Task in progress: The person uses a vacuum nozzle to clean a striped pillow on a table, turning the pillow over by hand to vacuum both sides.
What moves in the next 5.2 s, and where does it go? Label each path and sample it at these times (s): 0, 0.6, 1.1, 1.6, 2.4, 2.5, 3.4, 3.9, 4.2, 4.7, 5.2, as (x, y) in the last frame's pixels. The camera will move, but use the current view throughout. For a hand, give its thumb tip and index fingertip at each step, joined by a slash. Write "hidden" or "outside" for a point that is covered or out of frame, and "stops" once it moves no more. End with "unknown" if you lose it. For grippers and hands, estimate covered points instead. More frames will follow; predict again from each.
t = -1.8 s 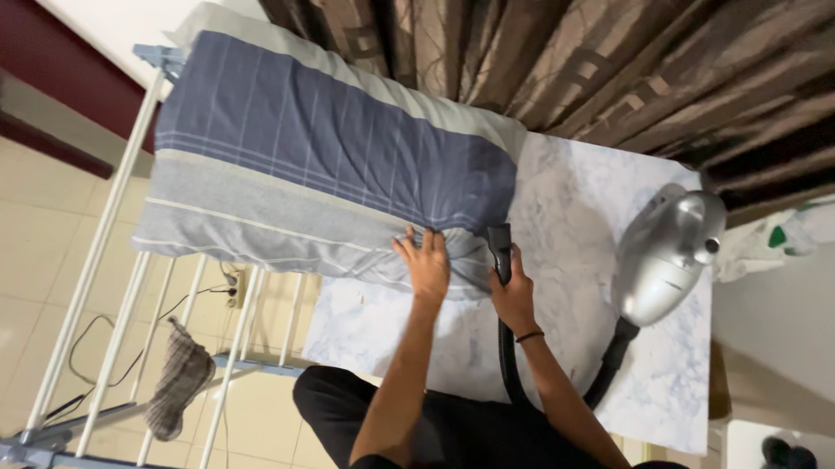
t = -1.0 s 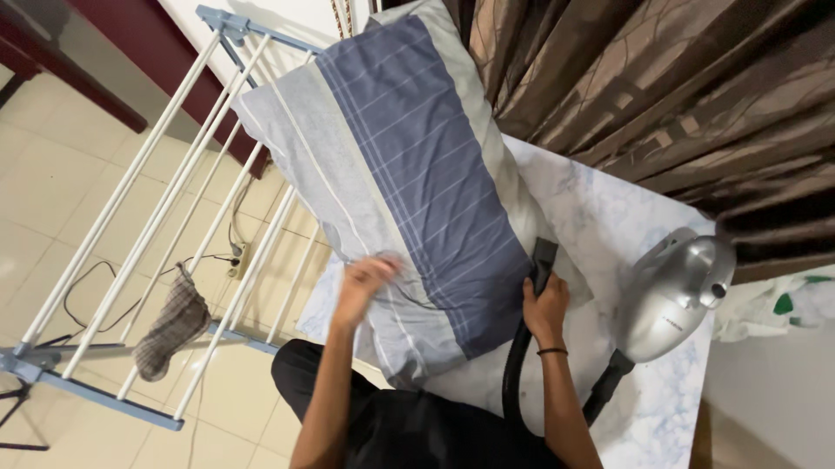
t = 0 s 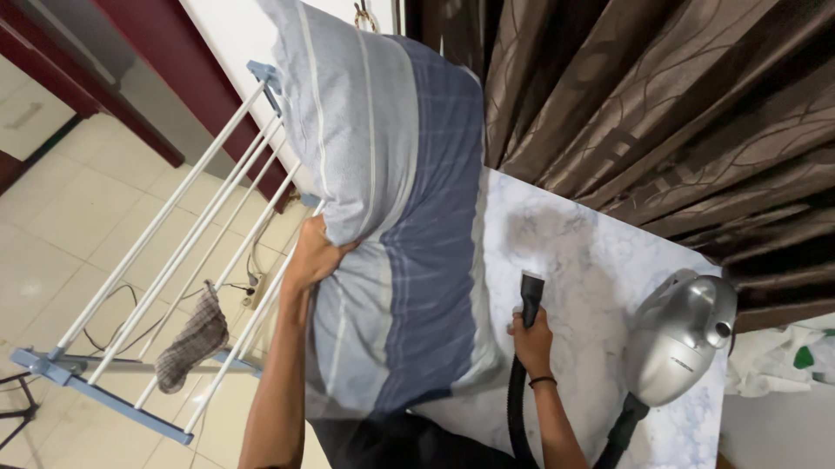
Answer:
blue and grey striped pillow: (391, 221) (351, 243) (492, 225) (441, 194) (440, 206) (438, 205) (436, 190) (439, 217) (436, 196) (436, 210) (447, 167)
black vacuum nozzle with hose: (531, 296) (541, 301) (552, 312) (541, 299) (457, 285) (455, 291) (506, 302) (517, 301) (566, 279) (534, 263) (551, 260)
left hand: (359, 241)/(353, 228) (296, 363)/(294, 347) (415, 220)/(438, 197) (435, 170)/(450, 154) (389, 321)/(401, 294) (390, 323)/(402, 294) (418, 276)/(420, 256) (370, 202)/(385, 176) (360, 124)/(369, 110) (451, 199)/(424, 132) (416, 101)/(420, 72)
right hand: (518, 316)/(526, 307) (522, 320)/(535, 310) (531, 319)/(544, 316) (532, 315)/(529, 319) (451, 305)/(452, 303) (449, 309)/(451, 312) (489, 315)/(489, 325) (497, 319)/(508, 301) (530, 299)/(550, 268) (505, 286)/(511, 273) (518, 280)/(529, 261)

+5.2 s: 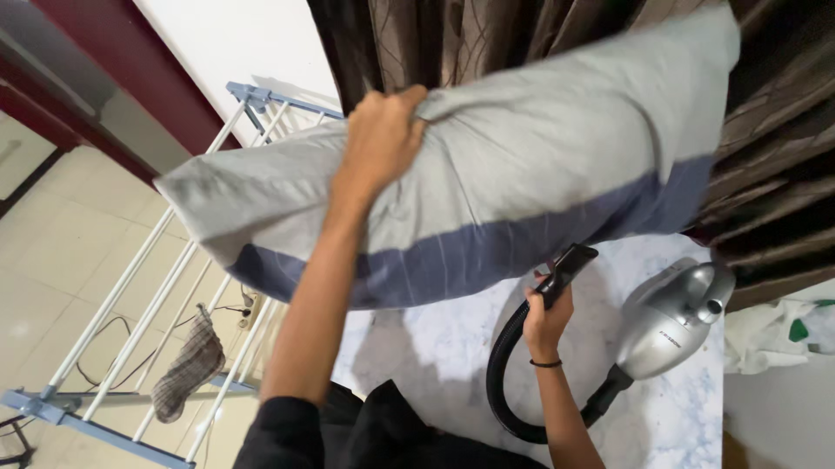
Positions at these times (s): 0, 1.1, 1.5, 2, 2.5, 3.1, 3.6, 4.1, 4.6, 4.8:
blue and grey striped pillow: (457, 182) (409, 188) (409, 191) (415, 194) (406, 194) stops
black vacuum nozzle with hose: (566, 268) (487, 273) (473, 237) (480, 238) (468, 220) (476, 240) (473, 261) (464, 260) (442, 238) (449, 253)
left hand: (423, 119)/(426, 90) (442, 283)/(442, 276) (406, 282)/(394, 264) (394, 251)/(394, 213) (363, 253)/(359, 250) (382, 288)/(376, 277) (414, 363)/(403, 339) (416, 367)/(401, 339) (416, 368)/(402, 339) (410, 361)/(398, 337)
right hand: (533, 290)/(543, 271) (497, 300)/(477, 294) (481, 259)/(476, 270) (481, 254)/(479, 271) (469, 236)/(468, 249) (473, 262)/(474, 277) (469, 282)/(468, 292) (460, 279)/(460, 291) (437, 256)/(440, 268) (446, 270)/(447, 284)

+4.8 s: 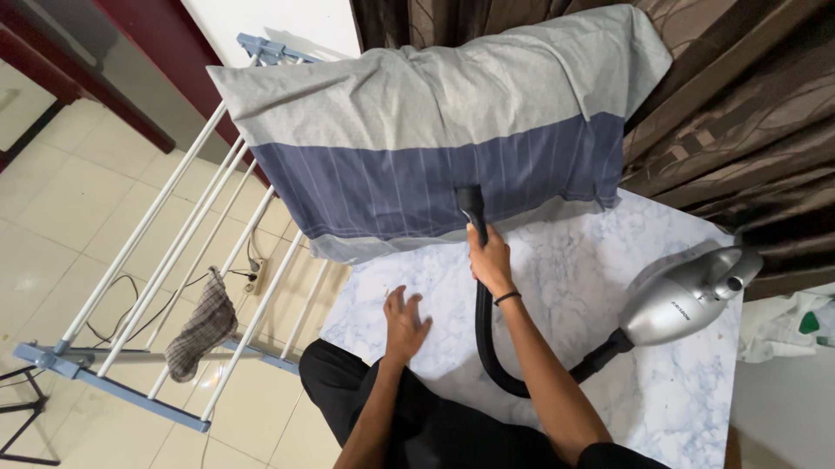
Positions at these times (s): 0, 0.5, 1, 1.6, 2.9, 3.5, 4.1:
black vacuum nozzle with hose: (472, 208) (468, 205) (472, 207) (470, 231) (493, 194) (495, 210) (494, 243)
left hand: (427, 316)/(416, 293) (433, 178)/(434, 119) (418, 202)/(411, 123) stops
right hand: (469, 224)/(468, 239) (464, 223)/(465, 235) (468, 224)/(470, 238) (466, 246)/(467, 256) (487, 214)/(491, 225) (489, 228)/(492, 239) (489, 258)/(490, 263)

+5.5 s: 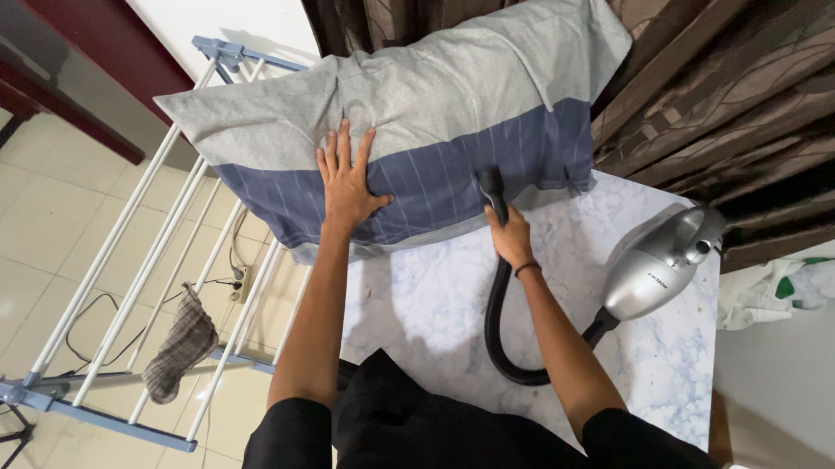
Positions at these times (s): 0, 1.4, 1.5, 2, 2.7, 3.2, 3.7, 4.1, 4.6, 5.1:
black vacuum nozzle with hose: (493, 190) (507, 213) (515, 186) (513, 168) (515, 177) (518, 190) (513, 217) (513, 198) (506, 180) (500, 160)
right hand: (486, 208)/(490, 215) (499, 233)/(500, 236) (506, 210)/(508, 219) (504, 187)/(508, 195) (507, 195)/(513, 206) (509, 205)/(513, 215) (507, 233)/(509, 243) (507, 218)/(511, 228) (502, 202)/(506, 213) (493, 181)/(499, 191)

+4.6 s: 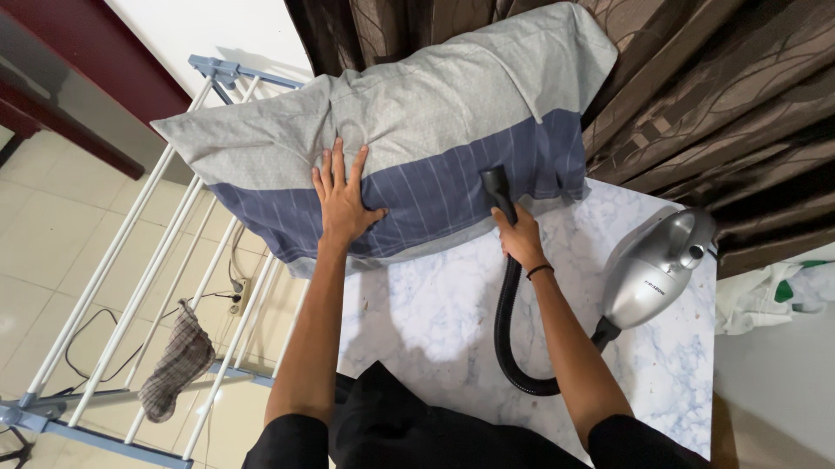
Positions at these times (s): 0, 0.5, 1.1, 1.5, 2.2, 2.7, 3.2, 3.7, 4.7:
black vacuum nozzle with hose: (498, 190) (492, 171) (501, 200) (494, 243) (481, 224) (478, 205) (473, 191) (463, 170) (467, 227)
right hand: (494, 212)/(499, 222) (485, 192)/(491, 201) (495, 219)/(501, 227) (490, 260)/(494, 266) (477, 242)/(480, 247) (475, 225)/(479, 230) (469, 213)/(475, 221) (460, 194)/(464, 199) (462, 247)/(467, 253)

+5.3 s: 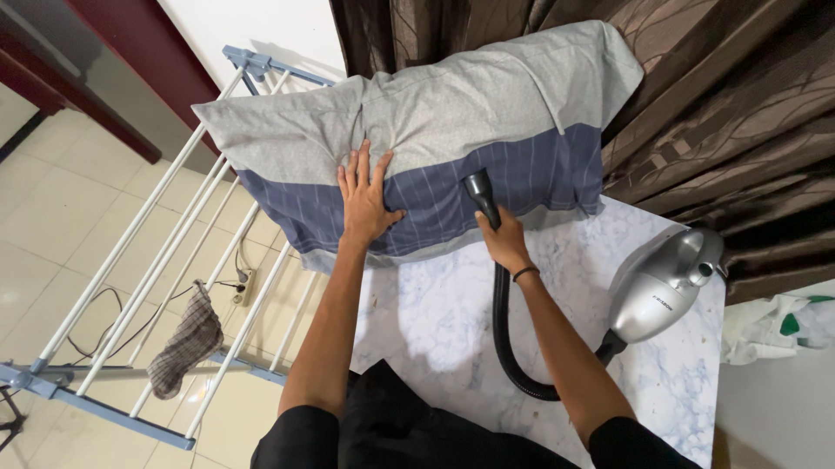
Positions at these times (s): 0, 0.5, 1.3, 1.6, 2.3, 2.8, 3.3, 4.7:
black vacuum nozzle with hose: (481, 194) (474, 196) (473, 224) (471, 194) (482, 249) (459, 226) (452, 173) (438, 173)
right hand: (476, 214)/(482, 224) (470, 216)/(475, 221) (467, 242)/(470, 245) (467, 215)/(472, 222) (478, 266)/(481, 270) (456, 247)/(459, 249) (449, 198)/(457, 208) (434, 200)/(440, 205)

